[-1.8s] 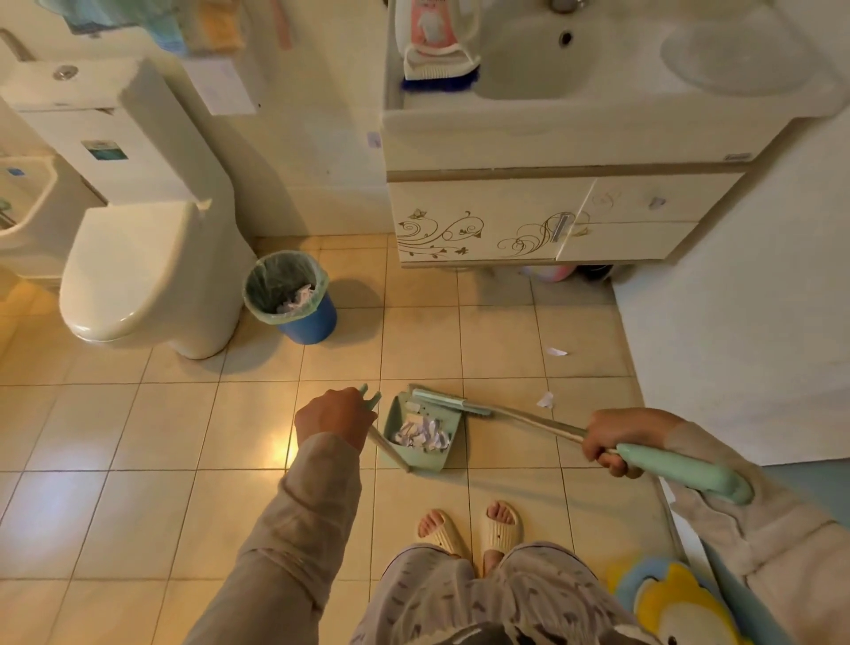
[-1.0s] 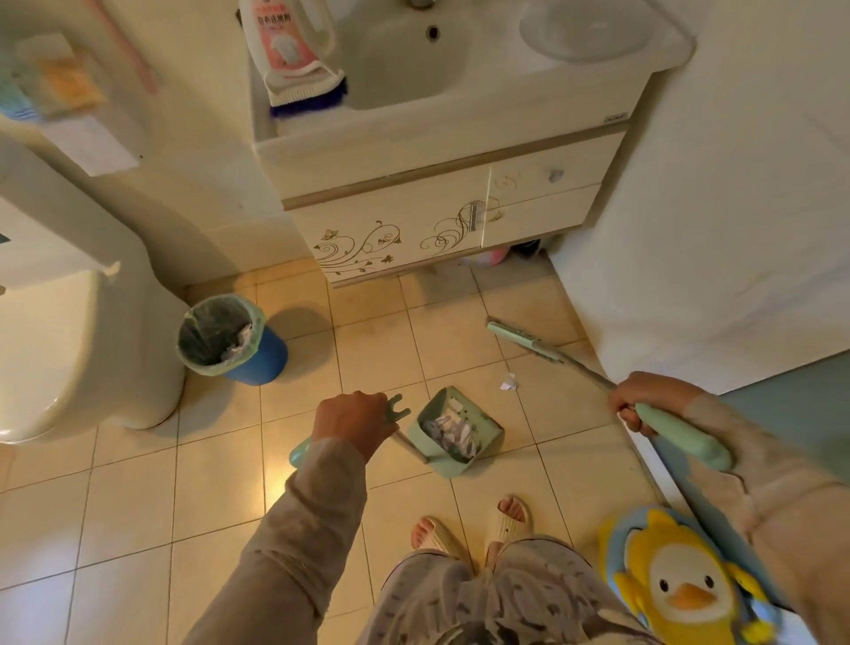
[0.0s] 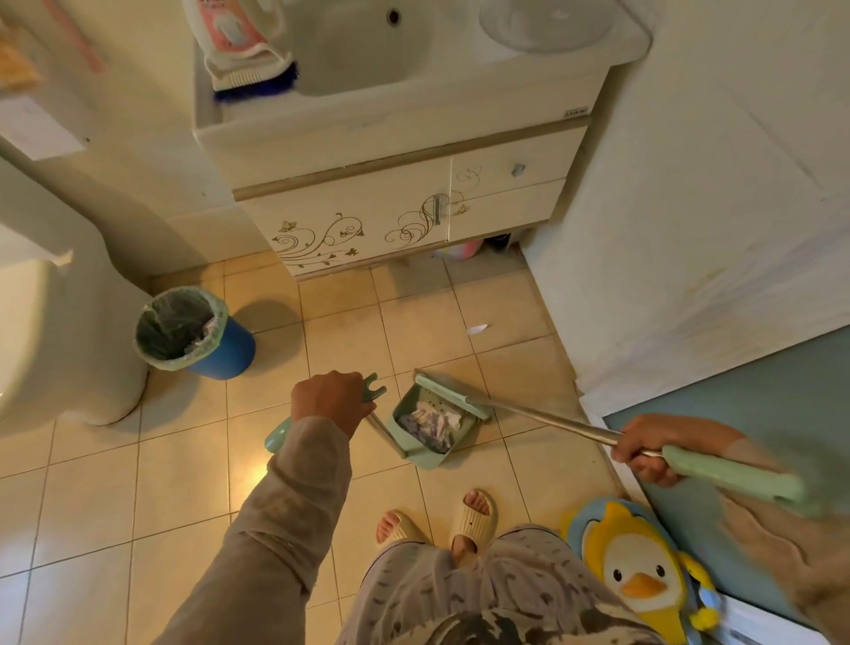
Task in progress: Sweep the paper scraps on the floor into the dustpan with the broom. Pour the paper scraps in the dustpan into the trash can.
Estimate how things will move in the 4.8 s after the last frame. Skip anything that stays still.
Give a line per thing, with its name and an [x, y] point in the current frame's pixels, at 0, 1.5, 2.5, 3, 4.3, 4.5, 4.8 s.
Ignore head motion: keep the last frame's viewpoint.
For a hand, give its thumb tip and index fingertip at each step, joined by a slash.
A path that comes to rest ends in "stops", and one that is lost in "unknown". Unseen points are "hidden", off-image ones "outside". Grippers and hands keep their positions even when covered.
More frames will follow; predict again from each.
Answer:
mint green broom: [558, 422] [517, 356] [496, 462] [489, 466] [351, 368] [347, 368] [330, 365]
mint green long-handled dustpan: [428, 424] [418, 422] [409, 439] [384, 443] [267, 447] [232, 456] [117, 434]
pile of white paper scraps: [432, 423] [421, 417] [407, 434] [383, 438] [247, 439] [212, 448] [92, 427]
left hand: [372, 392]/[352, 385] [379, 398]/[360, 392] [378, 406]/[364, 399] [322, 448]/[314, 441] [300, 554]/[263, 540] [274, 543]/[241, 531] [216, 548]/[190, 524]
right hand: [617, 460]/[642, 460] [541, 391]/[548, 395] [522, 513]/[525, 521] [519, 523]/[532, 525] [393, 381]/[390, 374] [383, 382]/[386, 369] [357, 368]/[356, 363]

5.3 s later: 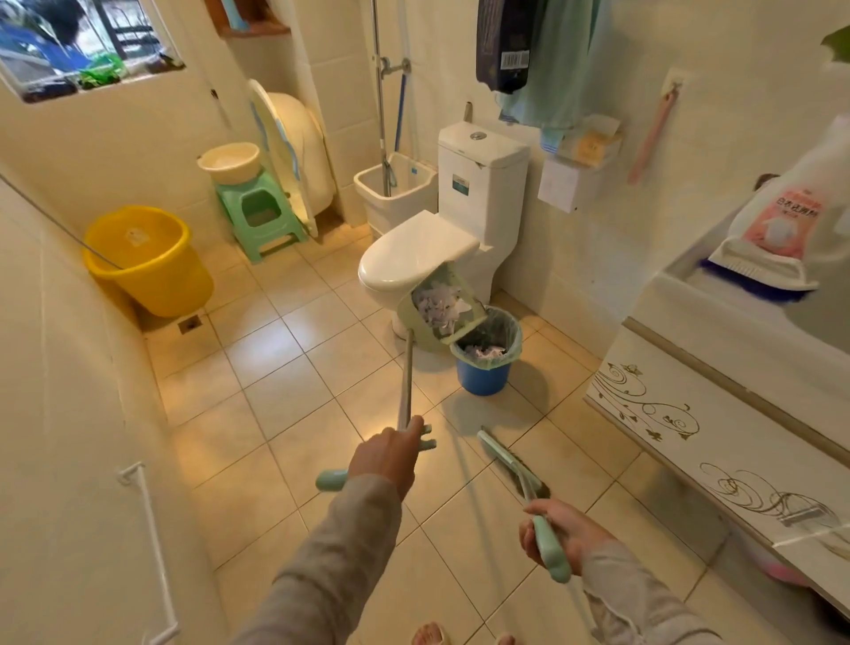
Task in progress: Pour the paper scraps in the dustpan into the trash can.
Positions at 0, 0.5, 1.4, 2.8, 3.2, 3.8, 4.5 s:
mint green broom: [525, 489] [530, 500] [532, 504] [529, 512] [530, 517] [532, 524] [498, 528]
mint green long-handled dustpan: [433, 311] [462, 316] [473, 317] [476, 324] [473, 326] [396, 385] [378, 578]
pile of white paper scraps: [441, 307] [476, 327] [481, 336] [489, 354] stops
left hand: [403, 447]/[415, 414] [426, 437]/[430, 407] [431, 411]/[433, 382] [394, 427]/[426, 404] [385, 422]/[412, 395] [366, 456]/[357, 452] [321, 595]/[304, 602]
right hand: [518, 516]/[523, 522] [541, 555]/[546, 551] [549, 563]/[559, 559] [545, 578]/[556, 576] [546, 582]/[557, 579] [543, 586]/[556, 587] [507, 531]/[510, 527]

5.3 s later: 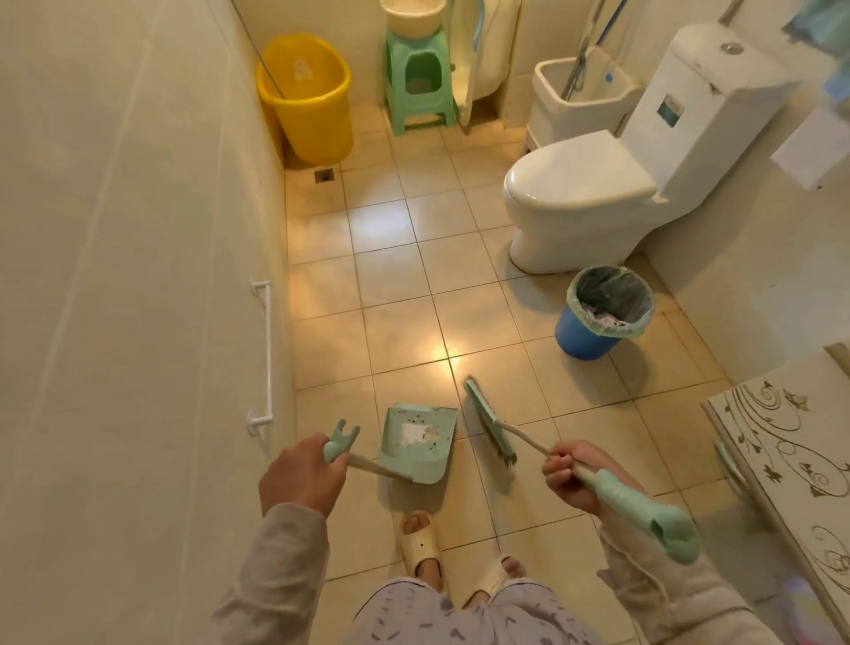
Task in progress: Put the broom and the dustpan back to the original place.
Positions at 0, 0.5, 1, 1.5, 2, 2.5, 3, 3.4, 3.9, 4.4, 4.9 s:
mint green broom: [534, 444] [494, 388] [459, 267] [423, 168] [427, 119] [440, 54] [442, 29] [450, 28] [500, 14] outside [533, 12]
mint green long-handled dustpan: [416, 446] [362, 353] [355, 256] [332, 167] [356, 78] [378, 41] outside outside outside outside [542, 6]
left hand: [341, 442]/[332, 448] [297, 351]/[288, 353] [293, 273]/[285, 280] [296, 176]/[288, 182] [318, 78]/[311, 83] [343, 36]/[337, 43] outside outside outside outside outside/[585, 2]
right hand: [545, 456]/[542, 451] [506, 399]/[501, 394] [472, 278]/[467, 270] [432, 178]/[432, 168] [434, 130]/[434, 117] [445, 64]/[448, 49] [443, 40]/[446, 26] [448, 37]/[450, 24] [496, 22]/[503, 11] outside [530, 18]/[532, 9]

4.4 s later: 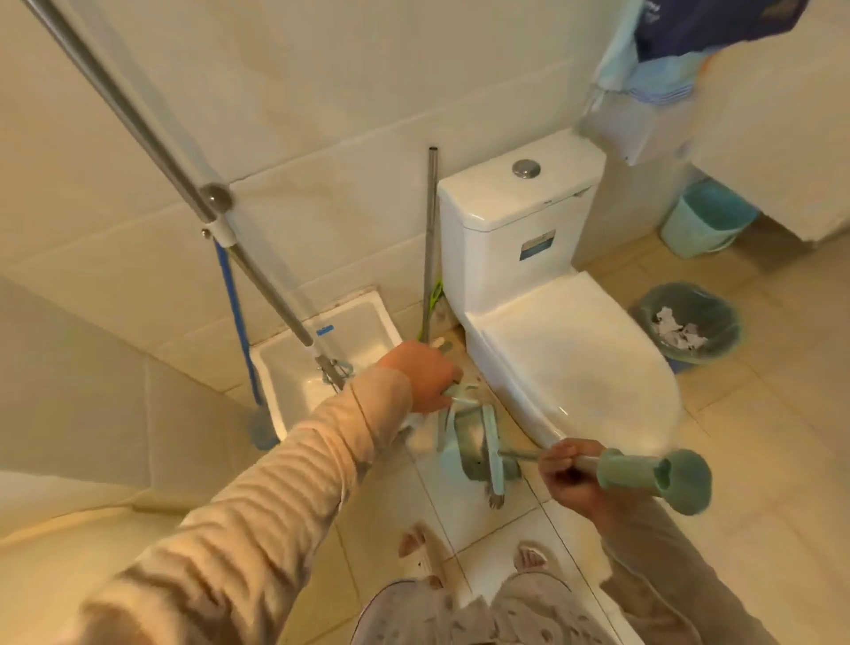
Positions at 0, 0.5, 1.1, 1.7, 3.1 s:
mint green broom: [527, 456] [499, 430] [509, 379] [471, 343] [425, 230]
mint green long-handled dustpan: [464, 439] [451, 414] [466, 377] [444, 331] [409, 257]
left hand: [451, 391]/[448, 377] [432, 334]/[448, 326] [441, 300]/[440, 292] [419, 247]/[423, 242] [384, 198]/[389, 197]
right hand: [549, 450]/[570, 451] [514, 436]/[522, 431] [522, 365]/[528, 360] [493, 336]/[495, 321] [421, 192]/[412, 184]

